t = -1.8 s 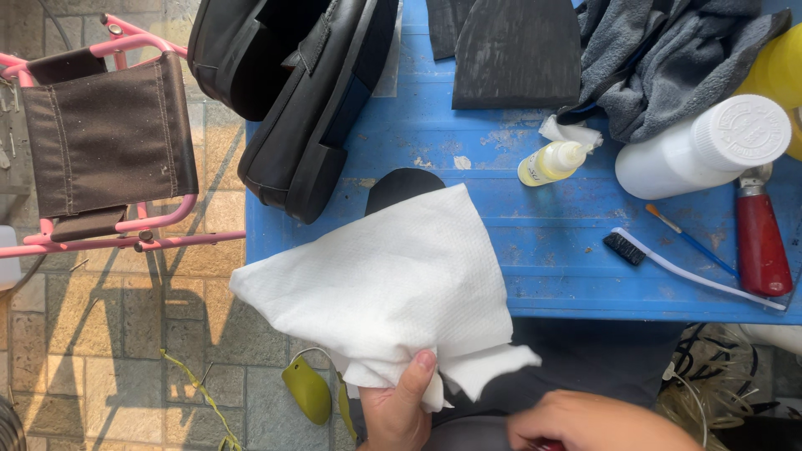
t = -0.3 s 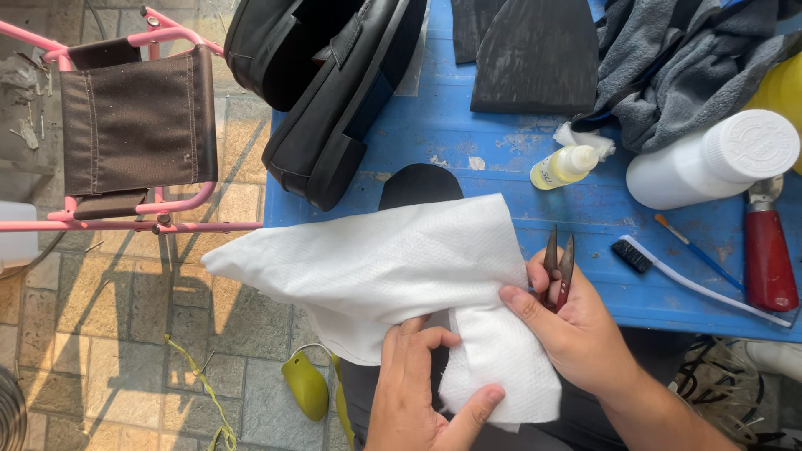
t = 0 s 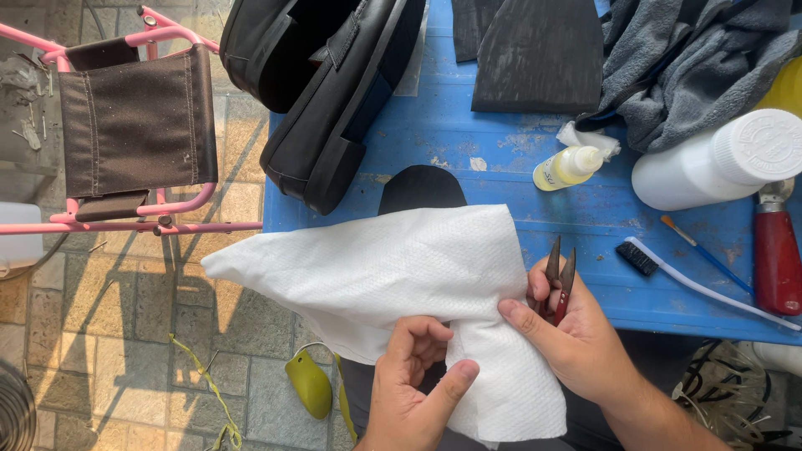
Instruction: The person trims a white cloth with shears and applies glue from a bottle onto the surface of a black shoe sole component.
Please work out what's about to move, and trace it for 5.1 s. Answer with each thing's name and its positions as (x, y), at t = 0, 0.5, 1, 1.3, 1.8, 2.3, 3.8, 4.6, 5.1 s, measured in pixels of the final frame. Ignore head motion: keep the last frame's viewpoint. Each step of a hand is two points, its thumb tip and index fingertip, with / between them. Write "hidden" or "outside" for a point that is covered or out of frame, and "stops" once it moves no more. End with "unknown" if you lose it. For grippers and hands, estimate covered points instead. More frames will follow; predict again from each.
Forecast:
large white cloth: (386, 282) (392, 276) (398, 274) (402, 278) (405, 280) (396, 277) (401, 269) (397, 266) (400, 262)
red-handled thread snips: (560, 282) (588, 309) (603, 283) (644, 294) (672, 290) (610, 346) (618, 280) (606, 284) (575, 351)
left hand: (470, 364)/(449, 337) (491, 370)/(461, 331) (477, 344)/(455, 333) (488, 352)/(464, 347) (507, 368)/(484, 343) (495, 360)/(477, 329) (494, 356)/(487, 319) (503, 342)/(507, 295) (508, 352)/(521, 325)
right hand: (508, 308)/(539, 300) (522, 338)/(563, 320) (546, 316)/(585, 300) (571, 325)/(616, 315) (596, 334)/(634, 310) (548, 389)/(565, 317) (536, 295)/(583, 284) (537, 295)/(581, 288) (599, 353)/(581, 369)

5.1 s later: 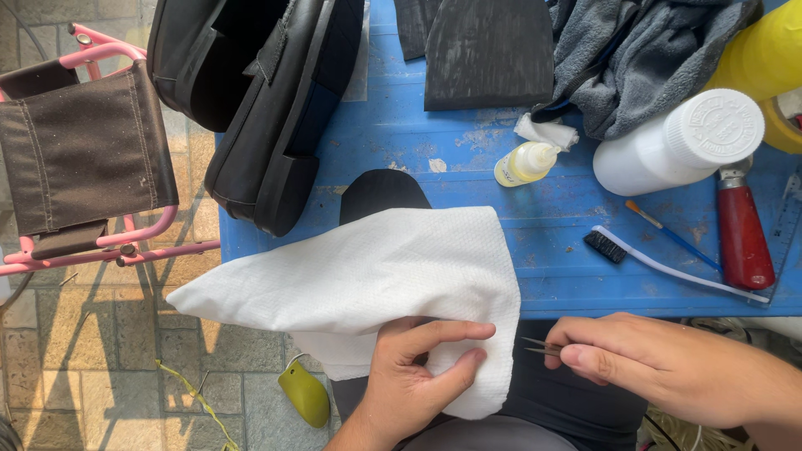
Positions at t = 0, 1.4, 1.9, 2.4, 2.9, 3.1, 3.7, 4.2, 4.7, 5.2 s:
red-handled thread snips: (551, 350) (520, 342) (516, 345) (496, 338) (498, 337) (501, 336) (513, 330) (517, 327) (511, 323) (506, 317)
left hand: (481, 361)/(492, 333) (496, 362)/(484, 296) (501, 371)/(490, 298) (508, 368)/(494, 295) (504, 376)/(494, 291) (509, 375)/(497, 286) (515, 366)/(503, 278) (518, 365)/(502, 275) (519, 363)/(505, 272) (517, 363)/(496, 266)
right hand: (574, 351)/(560, 366) (533, 340)/(538, 370) (531, 347)/(526, 371) (508, 335)/(511, 366) (519, 328)/(520, 360) (520, 328)/(519, 355) (532, 325)/(527, 351) (530, 324)/(532, 354) (527, 322)/(514, 343) (527, 318)/(510, 340)

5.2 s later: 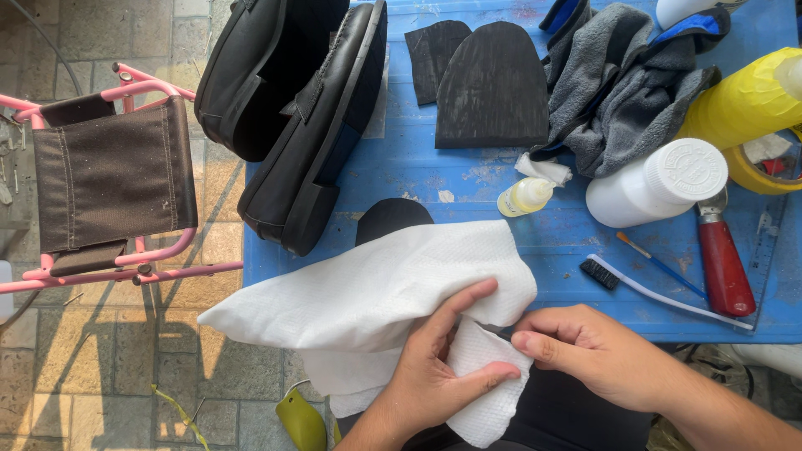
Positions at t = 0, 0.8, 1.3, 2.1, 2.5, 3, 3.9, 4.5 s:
large white cloth: (378, 294) (382, 288) (391, 284) (277, 378) (238, 350) (233, 319) stops
red-handled thread snips: (509, 333) (493, 327) (510, 328) (795, 258) (777, 230) (796, 243) stops
small white cloth piece: hidden hidden hidden hidden hidden (434, 397) (514, 322) (520, 339)
left hand: (518, 379)/(498, 289) (524, 387)/(501, 286) (536, 392)/(512, 285) (318, 385)/(234, 349) (267, 390)/(198, 353) (417, 373)/(403, 316) (495, 348)/(476, 291) (517, 354)/(497, 309)
right hand: (526, 339)/(510, 360) (509, 334)/(488, 347) (525, 335)/(506, 347) (763, 290)/(768, 275) (762, 243)/(789, 227) (660, 324)/(671, 296) (530, 306)/(550, 276) (518, 348)/(555, 312)

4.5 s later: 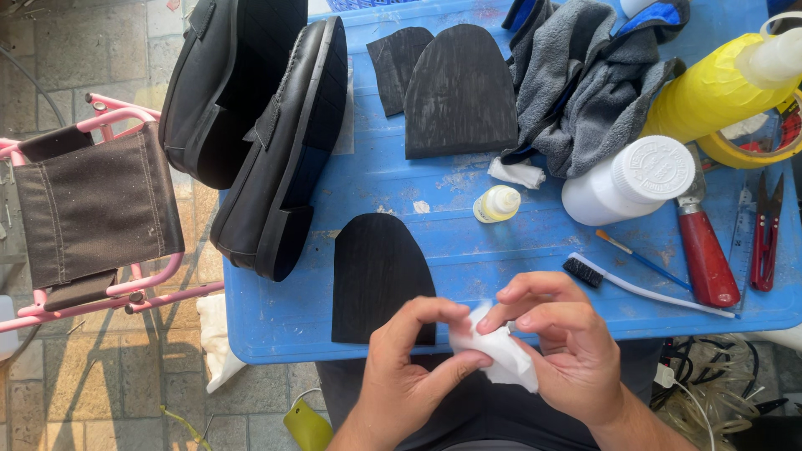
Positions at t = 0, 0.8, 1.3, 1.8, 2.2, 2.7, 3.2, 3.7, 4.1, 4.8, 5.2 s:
small white cloth piece: (493, 348) (487, 350) (418, 371) (488, 357) (457, 313) (473, 322) (488, 341) (488, 332) (489, 338) (471, 332) (460, 329)
small white cloth piece: hidden hidden (548, 332) (694, 286) (778, 113) (771, 119) (771, 119) (771, 119) (771, 119) hidden hidden
left hand: (491, 364)/(468, 320) (482, 368)/(478, 362) (413, 369)/(394, 344) (479, 344)/(503, 310) (449, 302)/(435, 284) (466, 318)/(443, 295) (477, 341)/(454, 320) (459, 335)/(444, 331) (467, 345)/(442, 314) (468, 342)/(449, 293) (460, 352)/(436, 301)
right hand: (494, 356)/(524, 319) (510, 361)/(508, 363) (543, 321)/(551, 306) (740, 330)/(698, 292) (790, 112)/(801, 99) (631, 299)/(654, 261) (514, 315)/(516, 302) (511, 308)/(513, 296) (515, 306)/(520, 294) (473, 347)/(494, 318) (500, 349)/(497, 333)

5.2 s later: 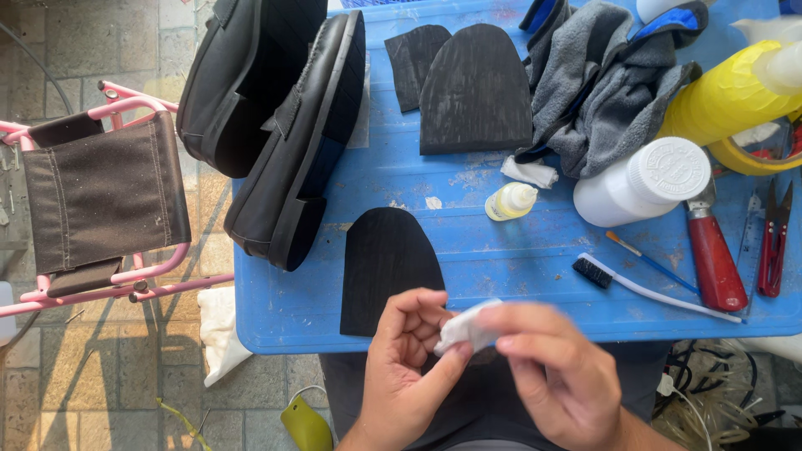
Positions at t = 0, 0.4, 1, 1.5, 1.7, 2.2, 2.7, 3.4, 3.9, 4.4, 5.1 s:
small white cloth piece: (467, 328) (441, 335) (376, 298) (380, 272) (381, 274) stops
small glue bottle: (510, 202) (510, 202) (510, 202) (458, 244) (448, 252) (446, 261) (449, 253) (439, 265) (447, 265) (441, 264) (452, 276)
left hand: (466, 352)/(443, 300) (443, 360)/(431, 312) (353, 306)/(365, 292) (381, 284)/(369, 259) (379, 281)/(370, 260) (372, 277)/(370, 271) (371, 277)/(369, 267) (363, 281)/(359, 264) (361, 283)/(349, 266) stops
right hand: (507, 349)/(506, 332) (462, 342)/(457, 324) (493, 219)/(534, 166) (462, 264)/(462, 223) (460, 273)/(449, 230) (462, 278)/(447, 242) (463, 270)/(451, 234) (455, 280)/(439, 244) (465, 277)/(448, 248) (456, 278)/(444, 244) (469, 289)/(455, 256)

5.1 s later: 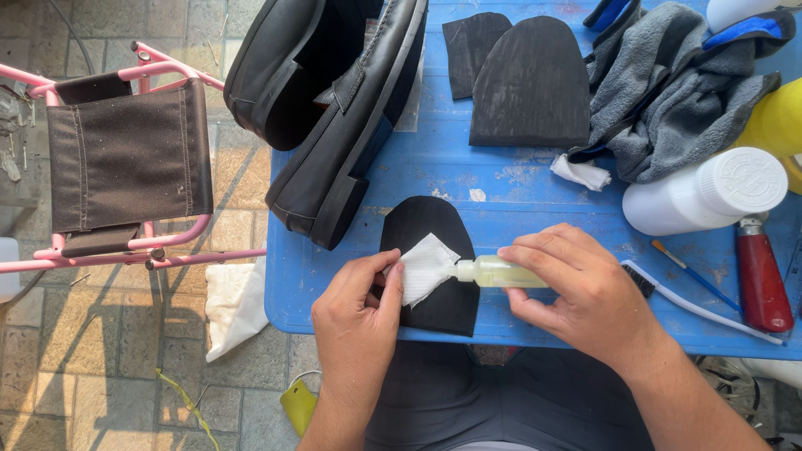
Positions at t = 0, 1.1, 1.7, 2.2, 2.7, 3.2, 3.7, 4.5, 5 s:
small white cloth piece: (425, 267) (419, 264) (443, 268) (458, 238) (430, 261) (449, 251) (460, 252) (471, 298) (479, 299)
small glue bottle: (499, 272) (541, 208) (559, 226) stops
left hand: (400, 268)/(394, 252) (395, 267)/(390, 255) (426, 294)/(412, 287) (396, 302)/(389, 288) (399, 328)/(390, 301) (400, 328)/(392, 299) (399, 326)/(391, 298) (500, 364)/(487, 320) (470, 328)/(481, 304)
right hand: (513, 288)/(505, 252) (532, 235)/(554, 198) (504, 336)/(520, 289) (475, 268)/(480, 261) (470, 288)/(442, 253) (492, 284)/(465, 248) (494, 288)/(468, 253) (566, 383)/(537, 314) (558, 323)/(551, 289)

